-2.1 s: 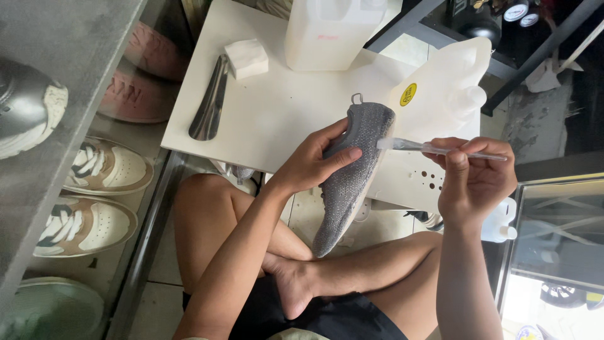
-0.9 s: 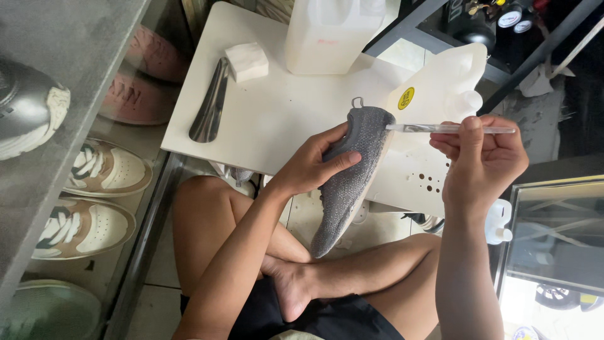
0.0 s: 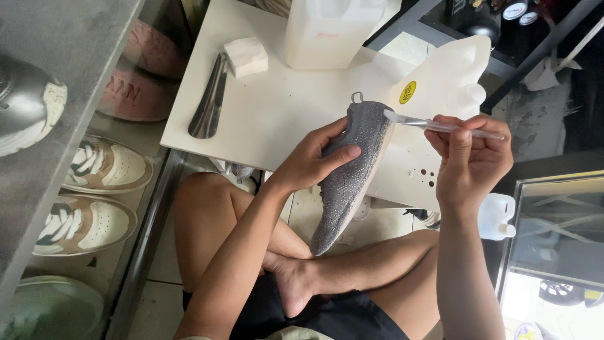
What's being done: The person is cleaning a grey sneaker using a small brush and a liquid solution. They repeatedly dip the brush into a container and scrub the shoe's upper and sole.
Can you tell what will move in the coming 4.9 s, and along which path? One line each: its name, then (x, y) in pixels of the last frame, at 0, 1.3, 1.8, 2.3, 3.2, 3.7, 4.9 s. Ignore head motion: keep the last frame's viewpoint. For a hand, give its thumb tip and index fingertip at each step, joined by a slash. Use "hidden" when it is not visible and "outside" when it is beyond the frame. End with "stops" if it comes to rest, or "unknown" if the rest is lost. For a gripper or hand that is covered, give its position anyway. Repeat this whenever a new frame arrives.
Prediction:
small clear-handled brush: (444, 127) (421, 177) (413, 197) (408, 190) (418, 181) (408, 206) (565, 82)
left hand: (359, 148)/(369, 133) (359, 146)/(369, 130) (360, 150)/(367, 117) (360, 149)/(369, 118) (360, 149)/(368, 116) (359, 149)/(367, 118) (360, 154)/(372, 132)
right hand: (465, 125)/(465, 124) (441, 179)/(433, 187) (416, 193)/(417, 199) (415, 184)/(413, 186) (421, 181)/(424, 179) (410, 207)/(412, 206) (589, 79)/outside

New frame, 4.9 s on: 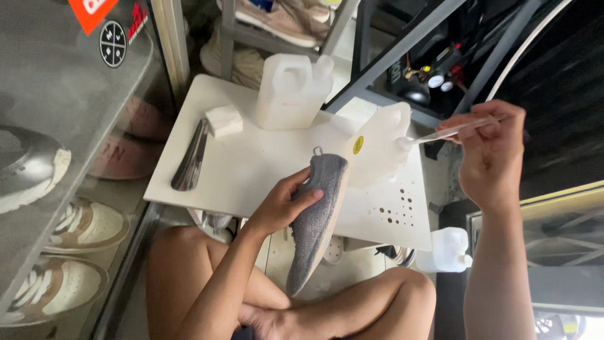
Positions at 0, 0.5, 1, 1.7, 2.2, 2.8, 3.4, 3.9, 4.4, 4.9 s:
small clear-handled brush: (455, 130) (416, 133) (411, 140) (448, 127) (439, 131) (411, 166) (357, 205) (367, 209) (372, 202) (372, 196)
left hand: (322, 191)/(331, 174) (322, 193)/(328, 166) (323, 192)/(328, 165) (323, 193)/(325, 161) stops
right hand: (468, 128)/(478, 117) (421, 132)/(416, 123) (413, 143)/(406, 140) (452, 127)/(454, 116) (455, 128)/(450, 125) (425, 162)/(417, 164) (369, 201)/(368, 197) (378, 207)/(378, 205) (381, 200)/(382, 199) (370, 194)/(376, 194)

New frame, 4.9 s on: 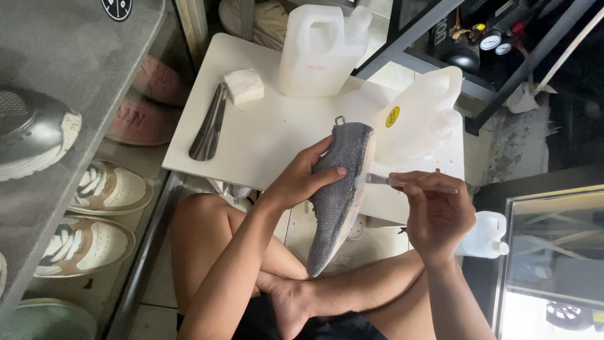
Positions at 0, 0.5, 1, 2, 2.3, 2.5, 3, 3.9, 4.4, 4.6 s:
small clear-handled brush: (408, 184) (413, 158) (407, 190) (393, 228) (391, 218) (395, 208) (406, 196) (403, 209) (417, 170) (418, 146)
right hand: (406, 183)/(412, 182) (412, 159)/(420, 161) (406, 193)/(415, 192) (402, 226)/(407, 227) (403, 214)/(405, 214) (405, 206)/(410, 205) (405, 196)/(416, 195) (402, 207)/(407, 209) (420, 167)/(422, 167) (425, 149)/(430, 148)

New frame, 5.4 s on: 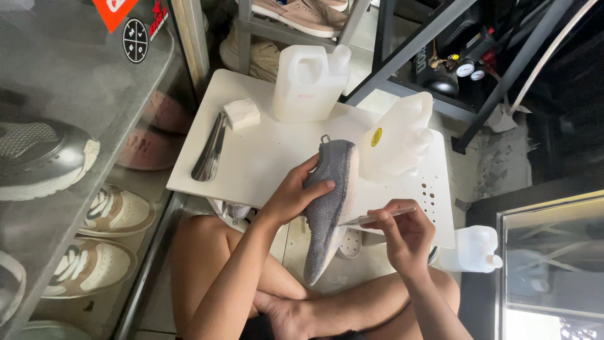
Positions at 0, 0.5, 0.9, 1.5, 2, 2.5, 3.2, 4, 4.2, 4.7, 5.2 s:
grey knit sneaker: (330, 207) (330, 208) (332, 210) (330, 214) (330, 214) (330, 214) (336, 199) (340, 205) (337, 198) (335, 195) (334, 194)
small clear-handled brush: (376, 217) (395, 166) (487, 137) (451, 117) (432, 131) (425, 135) (471, 122) (443, 138) (441, 147) (378, 213) (368, 230)
left hand: (335, 186)/(333, 153) (334, 185)/(334, 153) (334, 184)/(343, 165) (335, 187)/(336, 155) (334, 189)/(336, 158) (335, 188)/(335, 158) (326, 167)/(330, 167) (333, 190)/(322, 146) (333, 172)/(322, 137) (337, 191)/(321, 143) (337, 188)/(322, 144)
right hand: (379, 212)/(380, 214) (400, 164)/(403, 164) (500, 135)/(535, 124) (463, 111)/(454, 98) (433, 132)/(426, 127) (429, 142)/(420, 135) (472, 124)/(472, 117) (454, 136)/(448, 140) (448, 143)/(442, 153) (394, 208)/(386, 206) (376, 227)/(375, 219)

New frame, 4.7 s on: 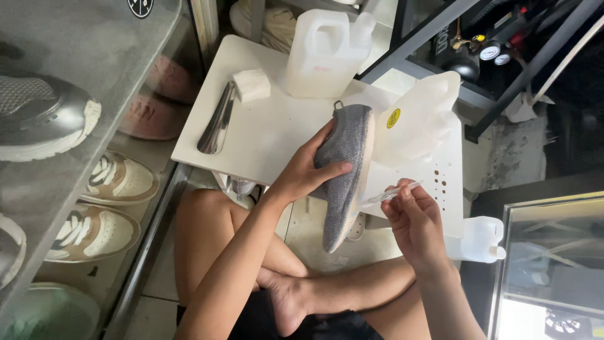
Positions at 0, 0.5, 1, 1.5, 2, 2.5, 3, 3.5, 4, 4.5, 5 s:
small clear-handled brush: (389, 195) (376, 210) (379, 226) (375, 238) (379, 245) (379, 253) (384, 245) (387, 234) (387, 215) (393, 200) (402, 190)
left hand: (350, 168)/(336, 117) (351, 165)/(337, 118) (345, 160)/(335, 119) (343, 160)/(333, 119) stops
right hand: (406, 190)/(398, 187) (386, 208)/(385, 200) (385, 226)/(390, 221) (380, 240)/(384, 235) (383, 248)/(388, 246) (383, 257)/(387, 259) (386, 246)/(395, 247) (389, 232)/(395, 235) (395, 214)/(397, 212) (400, 199)/(400, 197) (405, 188)/(411, 188)

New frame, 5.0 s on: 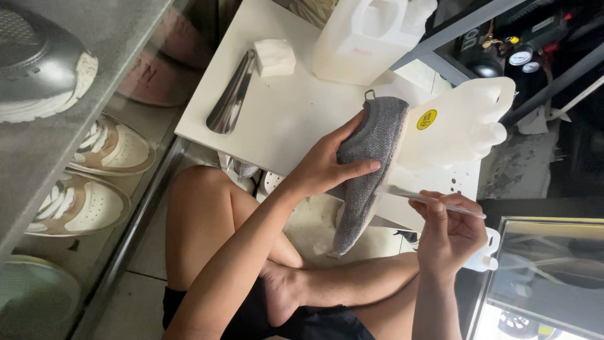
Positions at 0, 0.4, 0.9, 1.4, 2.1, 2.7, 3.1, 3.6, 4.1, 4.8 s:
small clear-handled brush: (431, 201) (413, 247) (413, 234) (417, 226) (423, 212) (429, 193) (442, 186) (418, 222) (439, 186) (406, 246)
right hand: (436, 201)/(442, 200) (418, 248)/(422, 247) (413, 233)/(422, 235) (416, 225)/(424, 226) (418, 213)/(428, 212) (422, 190)/(431, 194) (433, 183)/(439, 190) (414, 222)/(420, 228) (434, 186)/(442, 194) (409, 254)/(414, 260)

